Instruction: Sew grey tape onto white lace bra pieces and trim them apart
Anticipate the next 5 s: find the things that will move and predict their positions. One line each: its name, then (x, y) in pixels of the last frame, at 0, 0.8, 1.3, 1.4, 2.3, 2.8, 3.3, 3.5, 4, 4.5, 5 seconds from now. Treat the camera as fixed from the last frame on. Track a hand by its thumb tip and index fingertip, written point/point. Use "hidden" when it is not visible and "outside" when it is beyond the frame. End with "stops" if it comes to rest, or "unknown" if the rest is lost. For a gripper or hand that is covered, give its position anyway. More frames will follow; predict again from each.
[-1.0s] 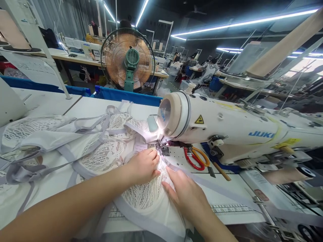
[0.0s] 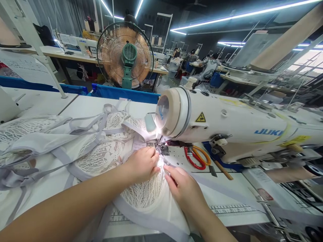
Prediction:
white lace bra piece with grey trim: (145, 191) (145, 190) (149, 187) (147, 186) (138, 171) (137, 166) (137, 163) (137, 161) (139, 158) (140, 153) (141, 148)
long grey tape: (225, 190) (223, 190) (227, 191) (228, 191) (227, 186) (225, 185) stops
left hand: (159, 168)/(158, 158) (158, 166)/(156, 157) (141, 183)/(146, 166) (134, 185)/(139, 165) (120, 152)/(128, 145) (123, 143)/(131, 141) (124, 141)/(132, 139) (125, 139)/(133, 137) (127, 136)/(134, 136) (130, 131)/(131, 134) (134, 125)/(135, 129)
right hand: (168, 175)/(163, 168) (169, 173)/(162, 167) (171, 178)/(159, 158) (173, 182)/(159, 156) (174, 182)/(159, 156) (177, 185)/(159, 166) (175, 181)/(158, 161) (175, 182)/(158, 157) (177, 184)/(159, 165) (178, 185)/(160, 158) (177, 183)/(159, 154)

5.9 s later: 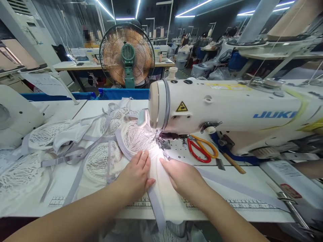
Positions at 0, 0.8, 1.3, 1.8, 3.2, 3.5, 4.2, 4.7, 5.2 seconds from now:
white lace bra piece with grey trim: (142, 145) (143, 140) (142, 134) (140, 128) (140, 130) (140, 128) (139, 126) stops
left hand: (156, 178)/(152, 159) (149, 173)/(151, 153) (146, 163)/(150, 146) (145, 157)/(149, 142) (150, 181)/(160, 166) (150, 176)/(160, 163) (156, 176)/(162, 167) (155, 176)/(164, 167) (153, 166)/(161, 160)
right hand: (172, 173)/(161, 161) (178, 177)/(167, 173) (178, 176)/(168, 172) (179, 176)/(168, 172) (179, 178)/(166, 177) (178, 177)/(166, 176) (177, 177)/(165, 174) (179, 174)/(167, 170) (179, 173)/(169, 170)

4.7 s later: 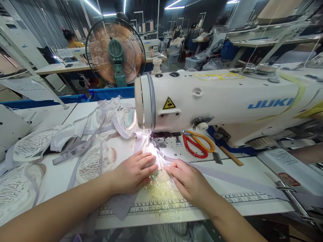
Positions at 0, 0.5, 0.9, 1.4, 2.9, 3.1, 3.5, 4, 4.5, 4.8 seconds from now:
white lace bra piece with grey trim: (129, 125) (129, 125) (129, 124) (129, 124) (127, 122) (130, 120) (130, 120) (129, 119) (126, 123) (99, 165)
scissors with red and orange handles: (195, 143) (195, 143) (195, 143) (195, 143) (195, 143) (197, 145) (203, 142) (201, 144) (199, 147) (216, 221)
long grey tape: (225, 178) (225, 178) (225, 178) (224, 178) (213, 173) stops
left hand: (150, 179)/(159, 168) (148, 168)/(156, 160) (148, 162)/(155, 155) (148, 157)/(155, 151) (142, 144)/(147, 140) (142, 143)/(148, 139) (142, 143)/(146, 140) (141, 140)/(148, 131) (134, 143)/(137, 143) (109, 221)/(121, 224)
right hand: (175, 174)/(163, 171) (175, 172)/(164, 171) (176, 172)/(164, 169) (175, 172)/(164, 170) (181, 161)/(178, 159) (193, 146)/(193, 148) (191, 140)/(194, 145) unknown

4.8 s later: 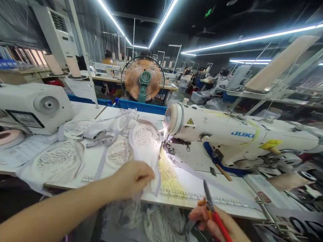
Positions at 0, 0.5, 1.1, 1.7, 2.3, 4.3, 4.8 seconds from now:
white lace bra piece with grey trim: (145, 145) (153, 189) (146, 200) (147, 196) (147, 192) outside outside
scissors with red and orange handles: (211, 208) (182, 221) (195, 177) (190, 171) (179, 221) outside outside
left hand: (151, 175)/(155, 181) (176, 238)/(181, 239) (160, 197)/(160, 177) (161, 195)/(160, 177) (130, 157)/(131, 158) unknown
right hand: (205, 216)/(193, 210) (171, 236)/(178, 236) (186, 186)/(205, 187) (182, 178)/(199, 175) (167, 228)/(171, 225) outside outside

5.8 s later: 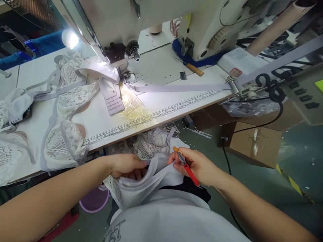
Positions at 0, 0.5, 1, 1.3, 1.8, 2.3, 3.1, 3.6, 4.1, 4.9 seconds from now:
white lace bra piece with grey trim: (144, 180) (151, 182) (149, 182) (159, 172) (157, 172) (153, 172) (154, 171) (164, 171) (163, 171) (167, 166)
scissors with red and orange handles: (184, 163) (180, 153) (185, 155) (184, 158) (196, 161) (191, 167) (192, 168) (190, 160) (182, 162) (195, 161)
left hand: (152, 166)/(148, 176) (163, 173)/(169, 168) (159, 176)/(169, 176) (168, 164)/(169, 161) (172, 157)/(163, 159) (168, 155)/(160, 155) (168, 157)/(161, 159) (168, 170)/(172, 174) (167, 162)/(170, 164) (161, 162)/(162, 160)
right hand: (174, 167)/(179, 166) (176, 162)/(173, 154) (170, 164)/(175, 157) (169, 162)/(176, 157) (187, 173)/(199, 165) (186, 181)/(202, 172) (185, 182)/(202, 172) (175, 164)/(182, 160) (177, 164)/(180, 164) (179, 154)/(188, 157)

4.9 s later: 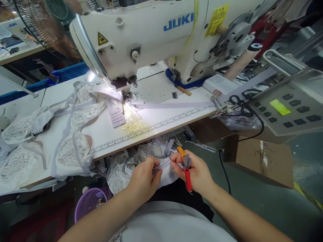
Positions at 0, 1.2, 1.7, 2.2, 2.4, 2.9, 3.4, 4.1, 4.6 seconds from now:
white lace bra piece with grey trim: (163, 173) (150, 177) (141, 184) (140, 184) (139, 183) (138, 190) (141, 188) (142, 192) (142, 196)
scissors with red and orange handles: (186, 168) (208, 154) (202, 158) (189, 153) (162, 165) (143, 174) (156, 176) (165, 175) (169, 172)
left hand: (157, 170)/(157, 168) (130, 186)/(129, 184) (129, 181)/(133, 177) (132, 178)/(134, 178) (134, 177)/(136, 176) (128, 178)/(128, 181) (118, 178)/(121, 181) (116, 193)/(127, 180) (116, 189)/(126, 179)
right hand: (171, 162)/(180, 164) (188, 157)/(187, 154) (183, 158)/(190, 160) (177, 156)/(184, 153) (153, 167)/(151, 158) (142, 178)/(149, 174) (155, 179)/(161, 173) (163, 180)/(165, 183) (160, 185)/(163, 182)

